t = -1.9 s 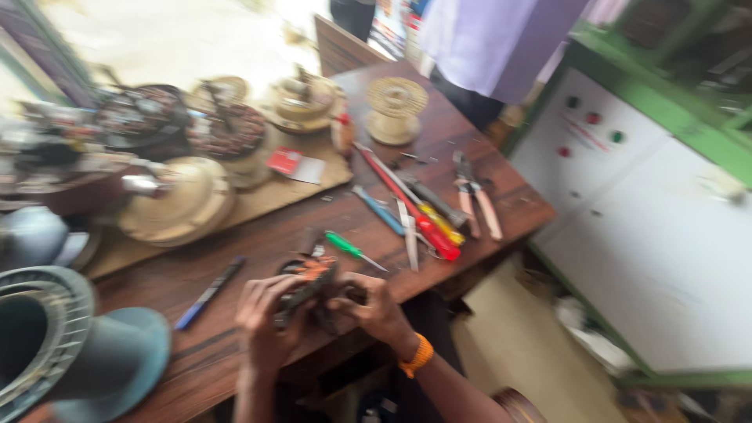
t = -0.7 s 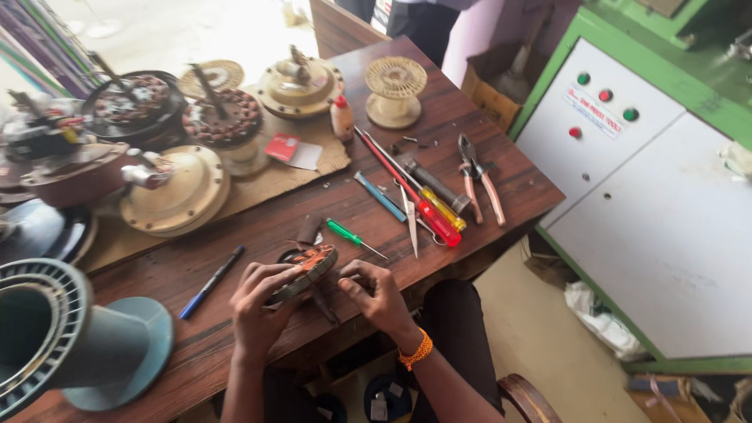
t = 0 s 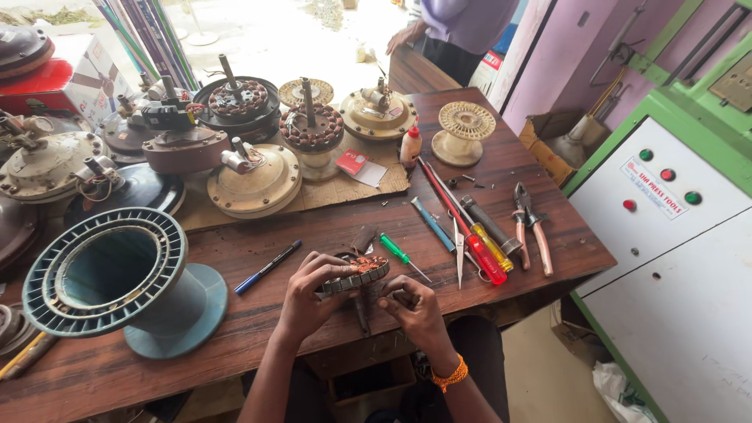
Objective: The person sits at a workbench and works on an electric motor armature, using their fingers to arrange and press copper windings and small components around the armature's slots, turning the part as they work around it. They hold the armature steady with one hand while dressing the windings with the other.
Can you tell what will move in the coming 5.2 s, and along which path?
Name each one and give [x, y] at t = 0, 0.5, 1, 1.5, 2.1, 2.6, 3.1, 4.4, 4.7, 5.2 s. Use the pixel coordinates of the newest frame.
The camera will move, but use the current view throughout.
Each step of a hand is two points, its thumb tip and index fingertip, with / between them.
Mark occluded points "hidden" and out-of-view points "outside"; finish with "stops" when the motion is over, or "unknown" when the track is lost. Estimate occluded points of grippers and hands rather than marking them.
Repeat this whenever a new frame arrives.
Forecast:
copper-wound motor armature with shaft: [354, 275] [376, 266] [369, 270] [355, 266] [363, 268] [366, 268] [368, 264] [352, 265] [351, 268] [358, 267]
left hand: [355, 293]/[355, 268] [373, 287]/[369, 262] [366, 289]/[364, 268] [354, 281]/[350, 262] [363, 284]/[353, 264] [374, 283]/[361, 264] [368, 254]/[347, 232] [341, 272]/[345, 261] [350, 301]/[347, 264] [364, 283]/[353, 263]
right hand: [378, 300]/[385, 297] [412, 284]/[409, 281] [400, 289]/[401, 287] [381, 283]/[379, 280] [397, 296]/[395, 292] [378, 255]/[378, 252] [360, 238]/[368, 232] [351, 291]/[354, 287] [366, 292]/[365, 292] [392, 272]/[391, 267]

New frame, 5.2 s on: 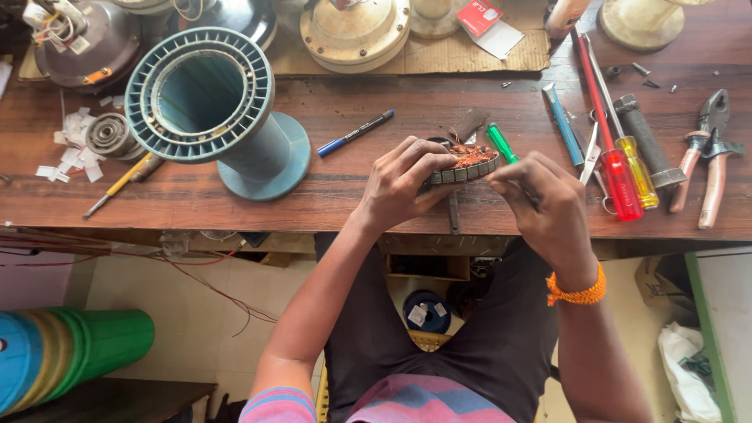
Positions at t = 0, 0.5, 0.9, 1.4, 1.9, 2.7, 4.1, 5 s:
left hand: [458, 186]/[453, 159] [470, 168]/[455, 153] [465, 148]/[466, 142] [439, 161]/[445, 150] [430, 162]/[438, 151] [464, 187]/[461, 153] [460, 196]/[459, 168] [441, 186]/[443, 162]
right hand: [496, 181]/[498, 175] [469, 143]/[478, 134] [467, 140]/[480, 134] [443, 182]/[452, 178] [441, 185]/[443, 180] [473, 186]/[479, 183] [464, 206]/[472, 206] [448, 196]/[454, 195]

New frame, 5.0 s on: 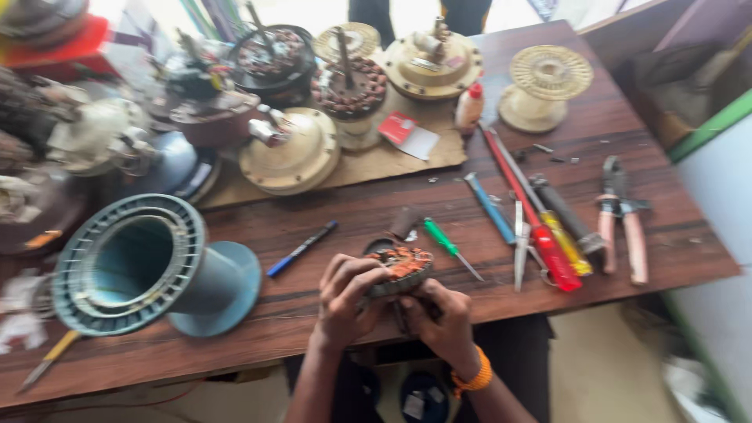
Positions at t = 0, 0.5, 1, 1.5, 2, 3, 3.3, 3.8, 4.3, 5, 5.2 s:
copper-wound motor armature with shaft: [395, 269] [398, 268] [408, 270] [407, 272] [416, 261] [408, 270] [408, 269] [405, 270] [397, 268] [406, 272] [407, 271]
left hand: [391, 291]/[386, 271] [402, 284]/[396, 262] [415, 289]/[401, 268] [416, 284]/[399, 265] [410, 250]/[407, 235] [413, 290]/[393, 260] [415, 288]/[392, 262] [404, 255]/[381, 243] [392, 272]/[381, 202] [409, 297]/[407, 260] [413, 293]/[402, 266]
right hand: [404, 295]/[409, 293] [425, 284]/[427, 293] [438, 295]/[439, 290] [421, 265]/[425, 257] [407, 231]/[417, 222] [443, 286]/[444, 281] [437, 274]/[435, 268] [402, 242]/[415, 234] [404, 283]/[412, 278] [438, 294]/[439, 291] [457, 280]/[459, 275]

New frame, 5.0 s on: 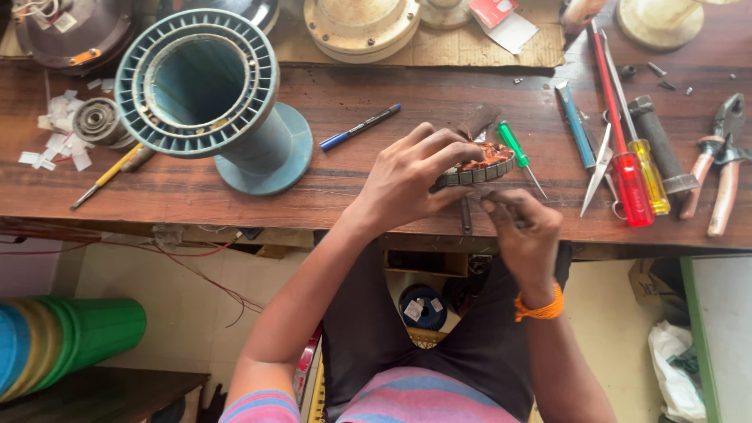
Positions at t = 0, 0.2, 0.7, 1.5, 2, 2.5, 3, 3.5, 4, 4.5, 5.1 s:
left hand: [466, 193]/[478, 153] [472, 190]/[472, 157] [472, 187]/[474, 156] [454, 167]/[460, 157] [476, 192]/[489, 151] [471, 189]/[475, 161] [471, 188]/[469, 157] [468, 190]/[468, 162] [484, 196]/[466, 159] [467, 162]/[472, 152] [459, 197]/[461, 162]
right hand: [488, 202]/[489, 199] [518, 188]/[521, 184] [482, 150]/[489, 142] [466, 180]/[479, 175] [485, 197]/[491, 201] [498, 161]/[503, 154] [491, 152]/[497, 142] [492, 158]/[497, 150] [477, 142]/[484, 134] [475, 165]/[490, 154] [461, 196]/[466, 200]

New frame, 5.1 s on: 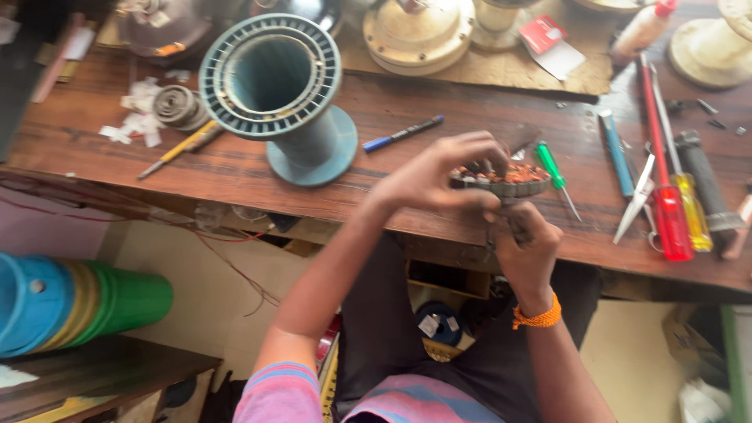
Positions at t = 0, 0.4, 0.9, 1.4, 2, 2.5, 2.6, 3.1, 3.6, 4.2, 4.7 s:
copper-wound motor armature with shaft: [499, 180] [502, 183] [497, 186] [498, 182] [495, 180] [497, 181] [496, 178] [492, 177] [486, 172] [476, 171] [480, 175]
left hand: [494, 209]/[500, 176] [496, 206]/[505, 176] [497, 206]/[502, 179] [505, 171]/[500, 150] [479, 182]/[485, 174] [483, 197]/[499, 163] [486, 200]/[497, 155] [433, 224]/[434, 215] [446, 239]/[444, 232] [442, 220]/[440, 215] [448, 223]/[443, 217]
right hand: [494, 212]/[499, 217] [510, 212]/[512, 209] [522, 181]/[529, 177] [511, 159]/[522, 154] [485, 199]/[495, 199] [496, 211]/[498, 209] [498, 207]/[500, 205] [494, 201]/[501, 201] [494, 192]/[505, 197] [478, 192]/[483, 194] [484, 194]/[491, 196]

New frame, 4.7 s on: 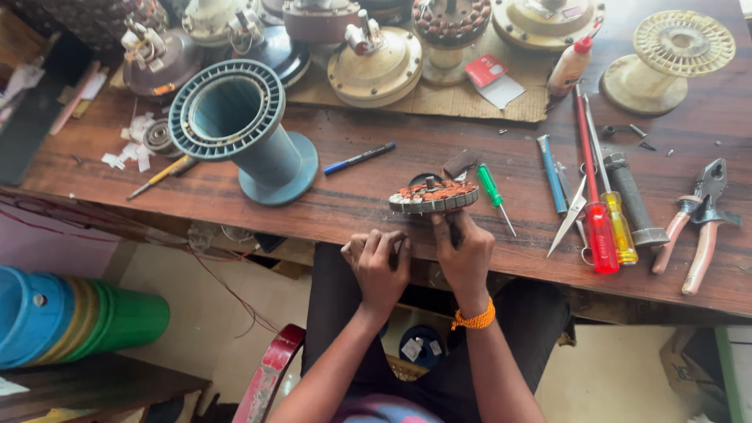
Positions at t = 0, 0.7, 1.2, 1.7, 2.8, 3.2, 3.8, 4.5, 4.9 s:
left hand: [407, 243]/[403, 237] [467, 403]/[479, 399] [214, 142]/[214, 134] [21, 79]/[41, 66] outside/[264, 21] [289, 8]/[274, 16] unknown
right hand: [437, 214]/[445, 216] [438, 221]/[447, 223] [441, 216]/[446, 212] [436, 218]/[442, 215] [437, 218]/[442, 217] [441, 218]/[445, 221] [446, 219]/[449, 209] [452, 217]/[457, 214] [452, 213]/[459, 200]

